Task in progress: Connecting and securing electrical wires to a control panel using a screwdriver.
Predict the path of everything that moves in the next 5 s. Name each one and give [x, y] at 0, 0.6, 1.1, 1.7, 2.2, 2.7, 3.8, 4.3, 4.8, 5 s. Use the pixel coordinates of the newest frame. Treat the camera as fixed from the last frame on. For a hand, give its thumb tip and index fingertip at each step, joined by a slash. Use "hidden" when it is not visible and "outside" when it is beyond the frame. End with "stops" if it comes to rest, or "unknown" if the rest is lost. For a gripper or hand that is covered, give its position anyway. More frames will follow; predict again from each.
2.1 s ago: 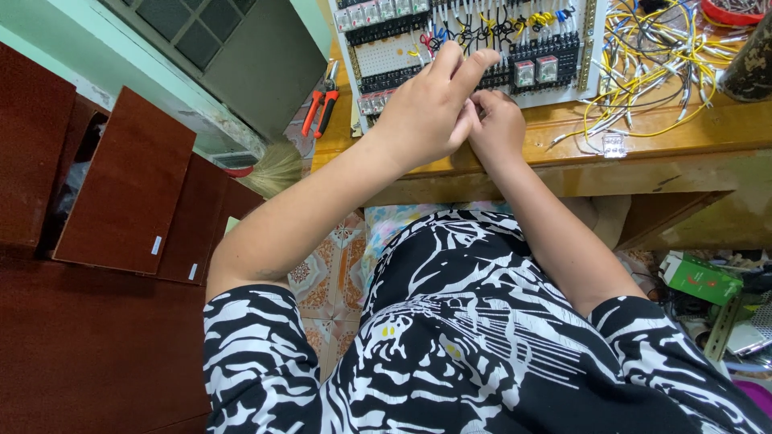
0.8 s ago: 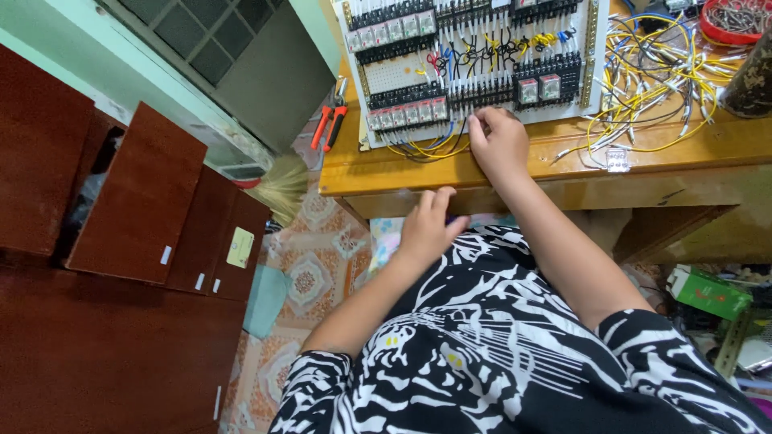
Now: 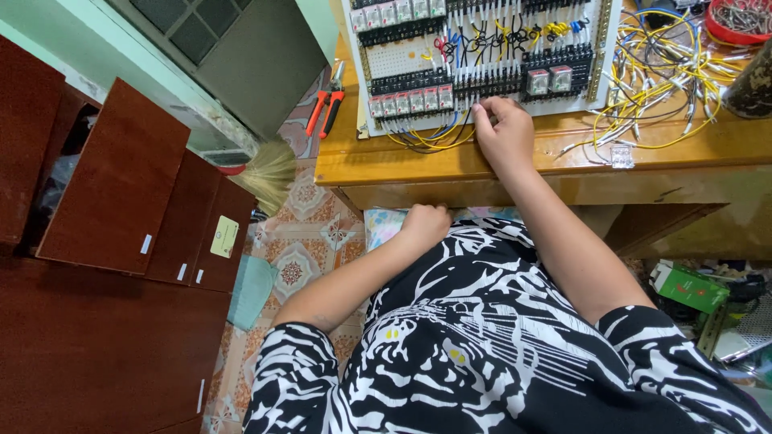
orange and blue screwdriver: hidden hidden [450, 117] [466, 108] [480, 113] hidden [483, 102] [454, 112] [421, 123] [365, 150]
left hand: [438, 220]/[440, 222] [444, 202]/[452, 209] [441, 133]/[443, 126] [453, 132]/[462, 127] [480, 134]/[489, 121] [479, 118]/[492, 97] [482, 107]/[491, 99] [497, 105]/[516, 98] [382, 143]/[381, 133] [354, 176]/[360, 155]
right hand: [476, 109]/[475, 112] [474, 107]/[473, 110] [477, 109]/[476, 112] [475, 107]/[474, 110] [475, 111]/[472, 113] [479, 110]/[471, 112] [480, 115]/[484, 125] [470, 117]/[469, 123] [471, 121]/[477, 118] [582, 71]/[579, 83]

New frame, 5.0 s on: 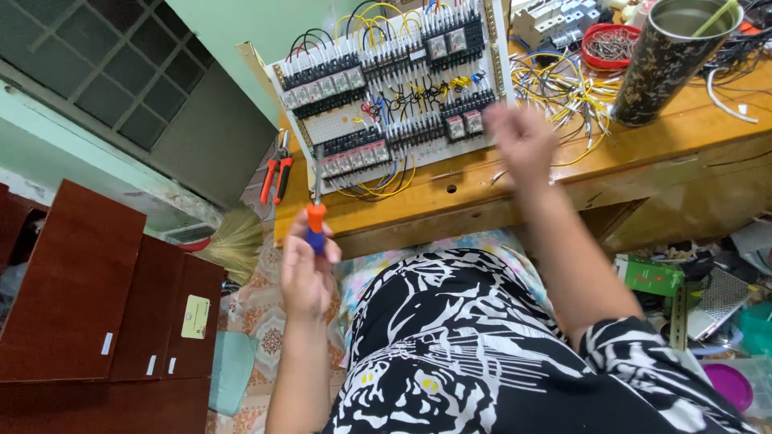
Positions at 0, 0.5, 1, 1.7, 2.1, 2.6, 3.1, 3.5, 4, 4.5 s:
orange and blue screwdriver: [316, 212] [389, 257] [384, 257] [372, 269] [345, 224] [355, 204] [363, 196] [373, 197] [335, 234] [335, 213]
short blue wire: hidden hidden hidden hidden [400, 203] [404, 194] [418, 166] [429, 170] [428, 179] [427, 177]
left hand: [308, 238]/[312, 217] [384, 276]/[396, 257] [380, 275]/[391, 256] [389, 273]/[391, 264] [362, 219]/[365, 197] [370, 195]/[375, 192] [381, 194]/[379, 192] [389, 201]/[382, 190] [336, 255]/[320, 237] [337, 226]/[334, 220]
right hand: [492, 112]/[492, 122] [541, 52]/[538, 49] [562, 12]/[563, 10] outside [412, 203]/[403, 203] [406, 195]/[405, 193] [387, 191]/[382, 189] [389, 183]/[386, 178] [372, 190]/[370, 174] [371, 186]/[367, 178]

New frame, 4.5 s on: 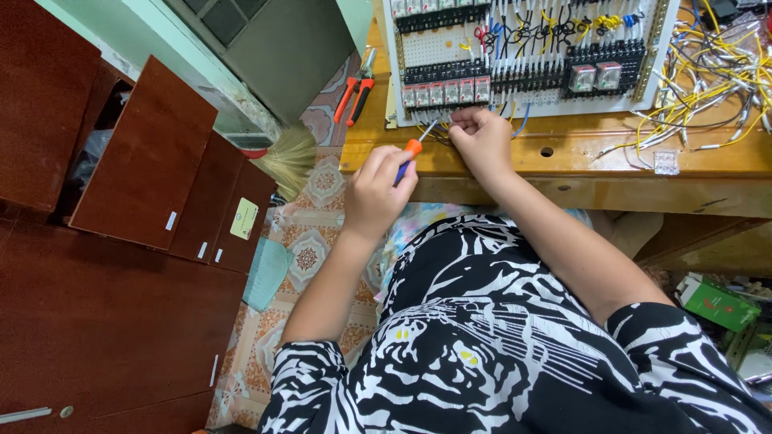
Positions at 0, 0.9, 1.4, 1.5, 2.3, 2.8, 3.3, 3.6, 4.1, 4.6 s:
orange and blue screwdriver: [414, 147] [431, 129] [442, 118] hidden hidden hidden [436, 120] [434, 118] [434, 117] [440, 121]
left hand: [411, 161]/[412, 154] [446, 126]/[453, 107] [447, 138]/[456, 115] [454, 135]/[451, 110] [448, 134]/[460, 96] [434, 133]/[450, 99] [448, 126]/[431, 98] [445, 122]/[432, 87] [445, 118]/[432, 82] [439, 135]/[446, 81]

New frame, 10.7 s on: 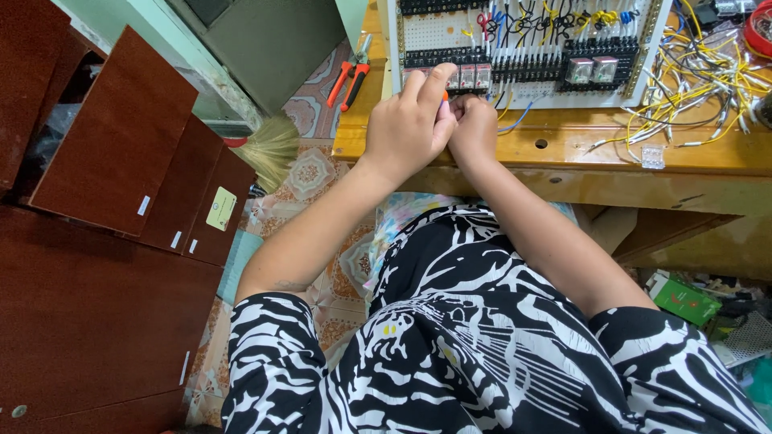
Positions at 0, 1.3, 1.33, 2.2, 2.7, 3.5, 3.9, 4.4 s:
orange and blue screwdriver: [445, 96] [445, 108] [444, 111] [400, 136] [406, 140] [429, 111] [442, 104] [444, 90]
left hand: [444, 105]/[450, 69] [456, 116]/[446, 87] [457, 117]/[445, 88] [384, 147]/[387, 140] [391, 149]/[392, 142] [434, 120]/[428, 115] [461, 125]/[455, 98] [445, 100]/[445, 43]

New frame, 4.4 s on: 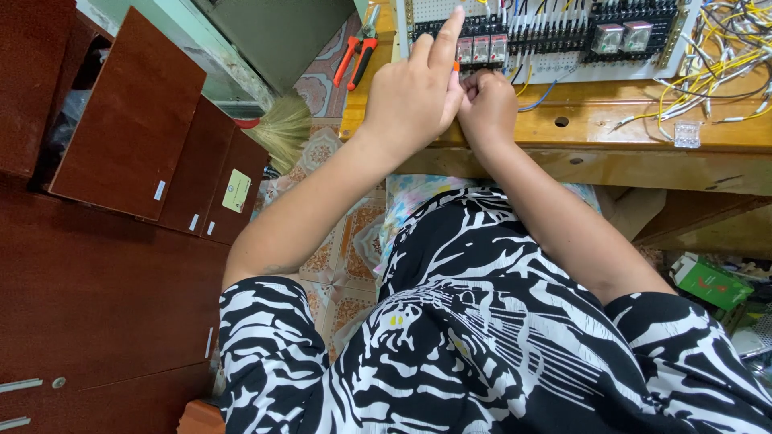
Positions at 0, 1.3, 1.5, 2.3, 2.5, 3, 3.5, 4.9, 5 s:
left hand: [457, 78]/[456, 14] [474, 84]/[470, 28] [466, 77]/[461, 47] [466, 78]/[458, 41] [465, 77]/[458, 40] [468, 78]/[461, 46] [461, 74]/[451, 51] [479, 83]/[463, 37] [467, 88]/[464, 26]
right hand: [458, 82]/[468, 100] [469, 92]/[470, 102] [466, 82]/[471, 99] [462, 78]/[470, 101] [460, 77]/[470, 101] [463, 76]/[468, 96] [461, 80]/[474, 102] [470, 83]/[464, 98] [467, 88]/[461, 88]

